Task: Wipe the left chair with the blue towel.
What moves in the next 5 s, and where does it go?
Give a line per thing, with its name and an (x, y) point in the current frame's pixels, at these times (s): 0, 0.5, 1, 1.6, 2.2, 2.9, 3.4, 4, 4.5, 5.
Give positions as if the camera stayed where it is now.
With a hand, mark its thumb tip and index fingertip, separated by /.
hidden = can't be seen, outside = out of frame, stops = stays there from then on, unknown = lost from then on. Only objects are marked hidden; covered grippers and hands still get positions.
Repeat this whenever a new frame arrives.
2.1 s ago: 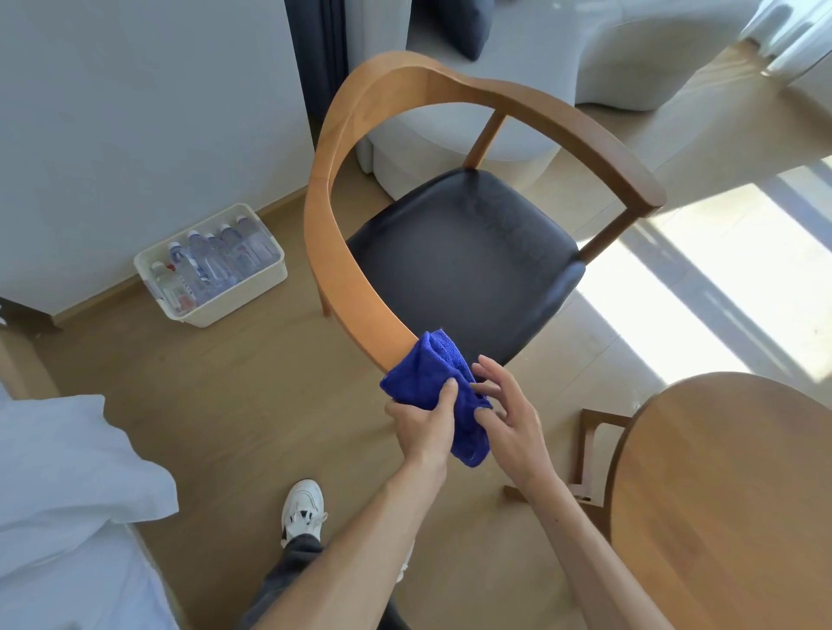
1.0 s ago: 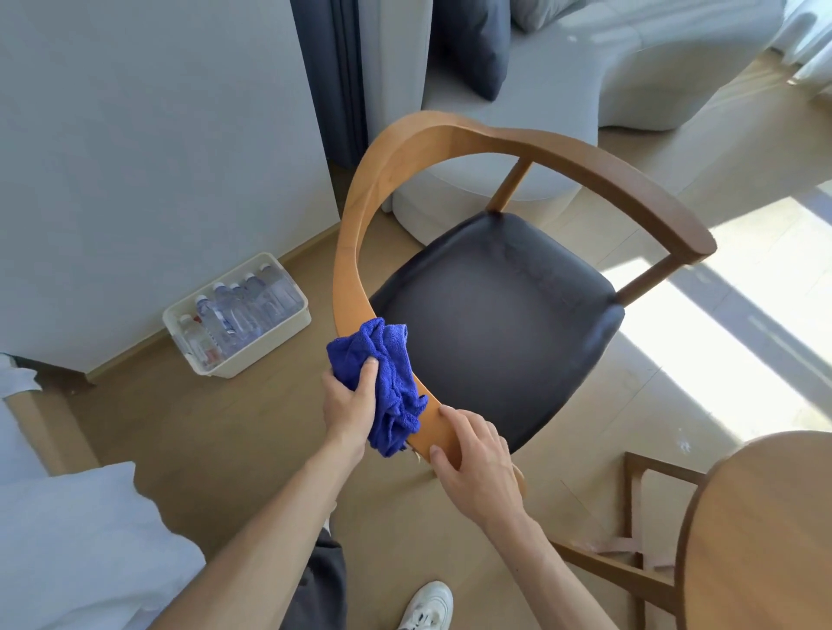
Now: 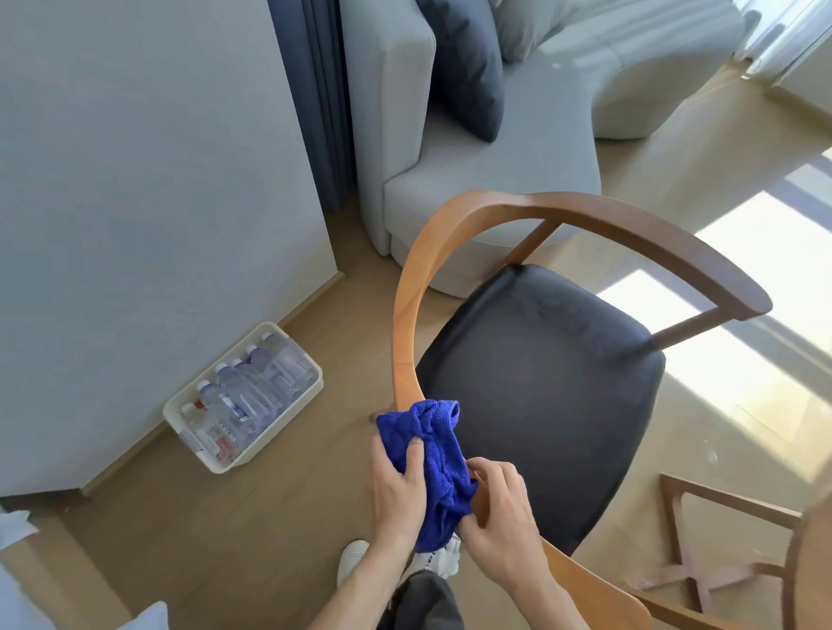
blue towel: (432, 465) (421, 399) (419, 302) (428, 247) (412, 325) (455, 218) (505, 199) (587, 206) (650, 232) (715, 281)
left hand: (414, 437)/(405, 437) (409, 370)/(403, 375) (410, 276)/(407, 285) (428, 219)/(429, 238) (406, 304)/(403, 296) (470, 190)/(466, 195) (530, 183)/(526, 187) (614, 195)/(610, 195) (682, 229)/(668, 226) (754, 278)/(738, 272)
right hand: (467, 512)/(458, 467) (470, 509)/(463, 468) (458, 463)/(467, 468) (429, 434)/(441, 435) (400, 398)/(406, 368) (442, 293)/(446, 277) (491, 214)/(493, 209) (596, 224)/(602, 219) (701, 301)/(732, 293) (725, 321)/(762, 294)

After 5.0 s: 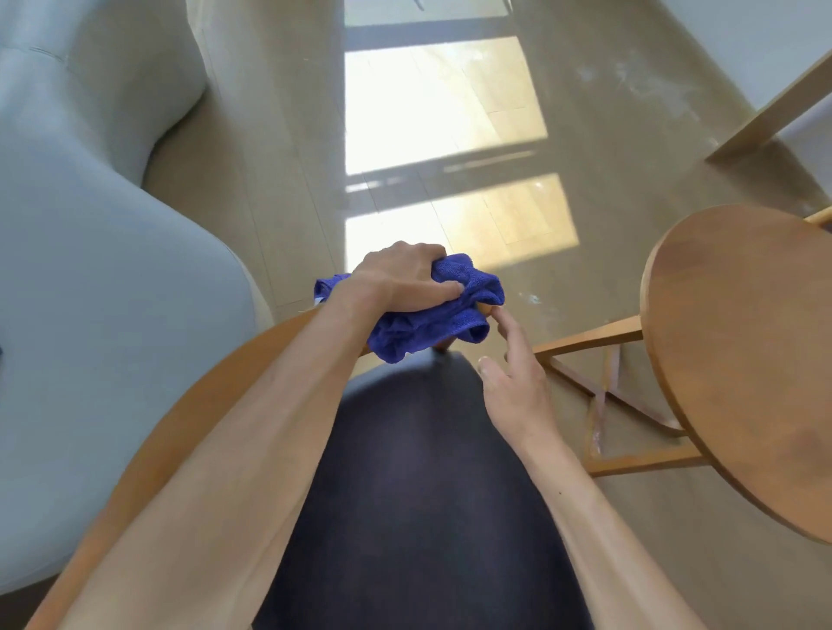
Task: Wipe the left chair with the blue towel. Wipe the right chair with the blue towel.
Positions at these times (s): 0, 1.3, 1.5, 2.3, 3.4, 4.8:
blue towel: (429, 316) (85, 592) outside hidden hidden outside
left hand: (455, 281)/(435, 283) (83, 540)/(77, 538) (9, 599)/(4, 587) unknown
right hand: (487, 364)/(481, 300) (239, 548)/(252, 487) outside/(186, 566) unknown

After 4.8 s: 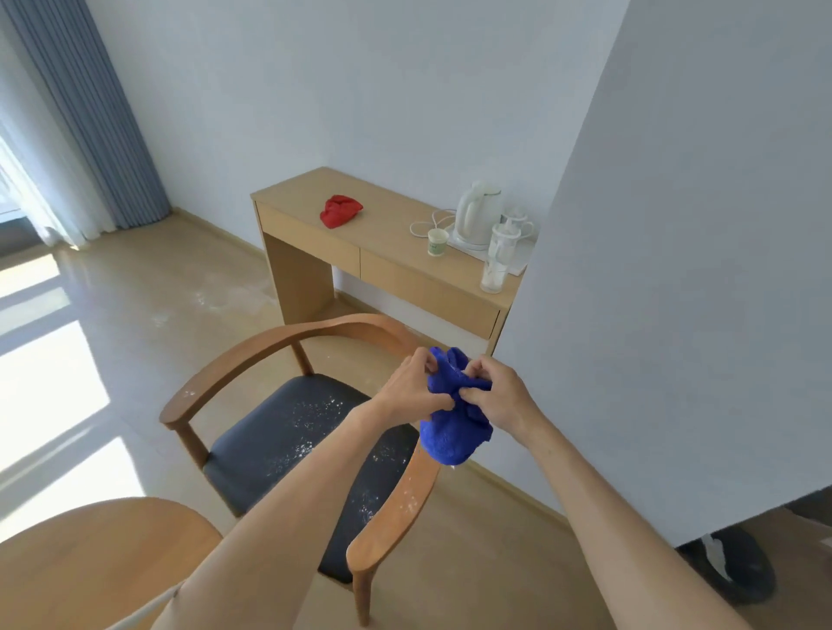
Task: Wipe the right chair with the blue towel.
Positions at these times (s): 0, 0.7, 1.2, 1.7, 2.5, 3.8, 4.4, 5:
blue towel: (454, 407) (419, 322) (372, 324) (375, 311) (363, 305) (388, 319) (395, 322) (379, 423)
left hand: (451, 403)/(437, 374) (385, 321)/(385, 305) (336, 303)/(322, 294) (314, 330)/(303, 312) (247, 310)/(263, 327) (341, 298)/(363, 293) (347, 332)/(342, 313) (343, 430)/(343, 421)
right hand: (470, 393)/(470, 388) (433, 287)/(432, 280) (405, 261)/(388, 264) (425, 235)/(418, 240) (431, 237)/(416, 244) (363, 305)/(378, 293) (397, 288)/(376, 294) (383, 389)/(368, 398)

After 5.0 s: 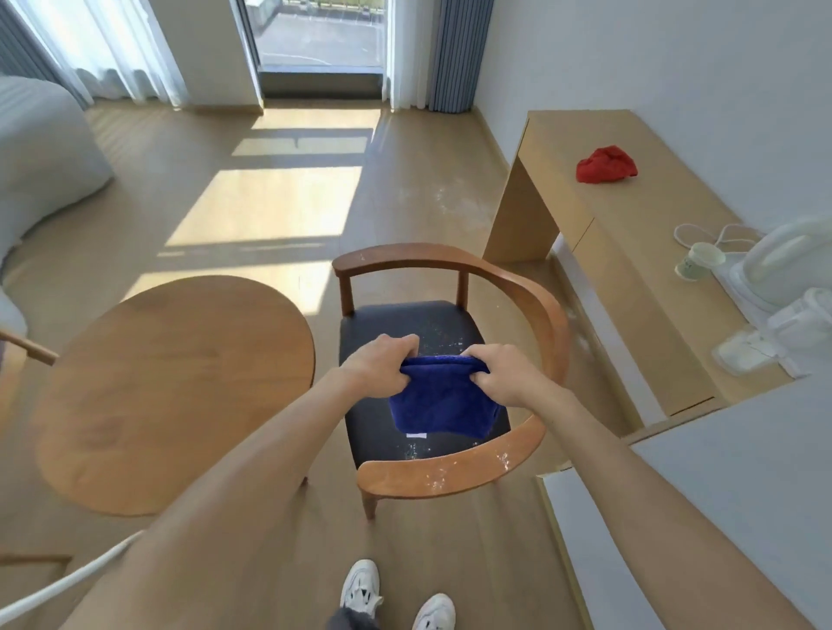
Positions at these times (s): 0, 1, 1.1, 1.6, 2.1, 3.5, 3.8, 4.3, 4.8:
blue towel: (443, 395) (390, 471) (391, 470) (405, 475) (447, 456) (557, 357) (550, 310) (534, 298) (517, 294)
left hand: (409, 374)/(413, 366) (368, 536)/(363, 485) (371, 541)/(367, 480) (405, 518)/(395, 455) (459, 483)/(452, 439) (548, 372)/(542, 353) (549, 323)/(539, 310) (526, 295)/(520, 287) (468, 298)/(463, 297)
right hand: (473, 368)/(454, 365) (419, 523)/(405, 513) (419, 517)/(405, 506) (454, 494)/(451, 475) (469, 476)/(476, 464) (545, 378)/(567, 355) (546, 330)/(559, 309) (520, 304)/(540, 277) (510, 294)/(517, 269)

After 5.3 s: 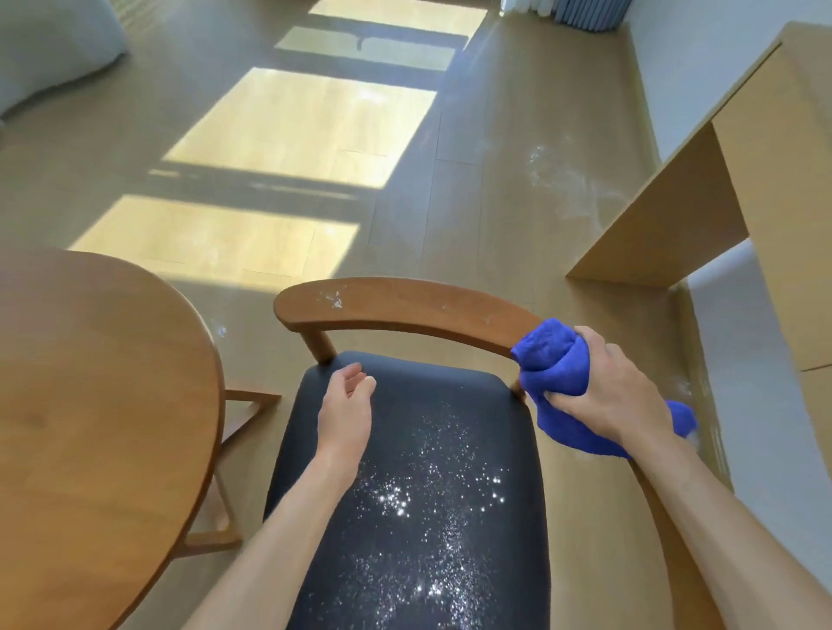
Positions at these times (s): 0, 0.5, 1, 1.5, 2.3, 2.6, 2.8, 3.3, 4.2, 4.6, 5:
blue towel: (569, 387) (498, 338) (354, 308) (283, 314) (398, 313) (496, 334) (494, 331) (318, 312) (402, 334) (363, 266) (324, 279)
left hand: (365, 374)/(362, 360) (281, 322)/(283, 300) (240, 323)/(266, 315) (191, 347)/(212, 341) (253, 339)/(270, 333) (277, 338)/(296, 333) (260, 349)/(273, 346) (199, 372)/(216, 368) (228, 350)/(242, 348) (291, 348)/(304, 342) (265, 362)/(277, 354)
right hand: (548, 388)/(572, 329) (465, 358)/(509, 287) (321, 343)/(352, 262) (278, 329)/(271, 298) (398, 338)/(401, 263) (488, 358)/(512, 295) (473, 353)/(507, 302) (306, 347)/(305, 285) (427, 354)/(383, 340) (388, 265)/(358, 227) (327, 275)/(313, 265)

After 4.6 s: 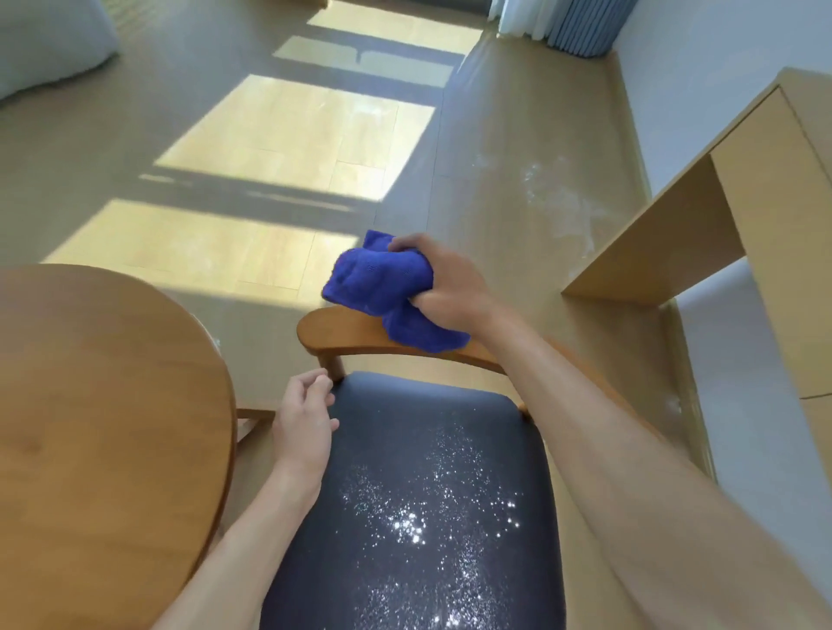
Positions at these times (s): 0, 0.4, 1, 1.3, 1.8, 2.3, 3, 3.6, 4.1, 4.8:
blue towel: (393, 292) (348, 303) (586, 344) (678, 422) (808, 603) outside outside (780, 560) outside outside
left hand: (316, 375)/(329, 369) (288, 388)/(300, 381) (390, 371)/(402, 364) (461, 387)/(475, 382) (602, 456)/(610, 449) (775, 609)/(752, 569) (762, 591)/(741, 581) (770, 600)/(769, 589) (767, 607)/(731, 569) outside/(743, 603)
right hand: (418, 292)/(389, 253) (353, 300)/(336, 288) (587, 350)/(569, 351) (687, 435)/(662, 430) (795, 611)/(792, 609) outside outside/(805, 606) (792, 543)/(746, 529) outside outside

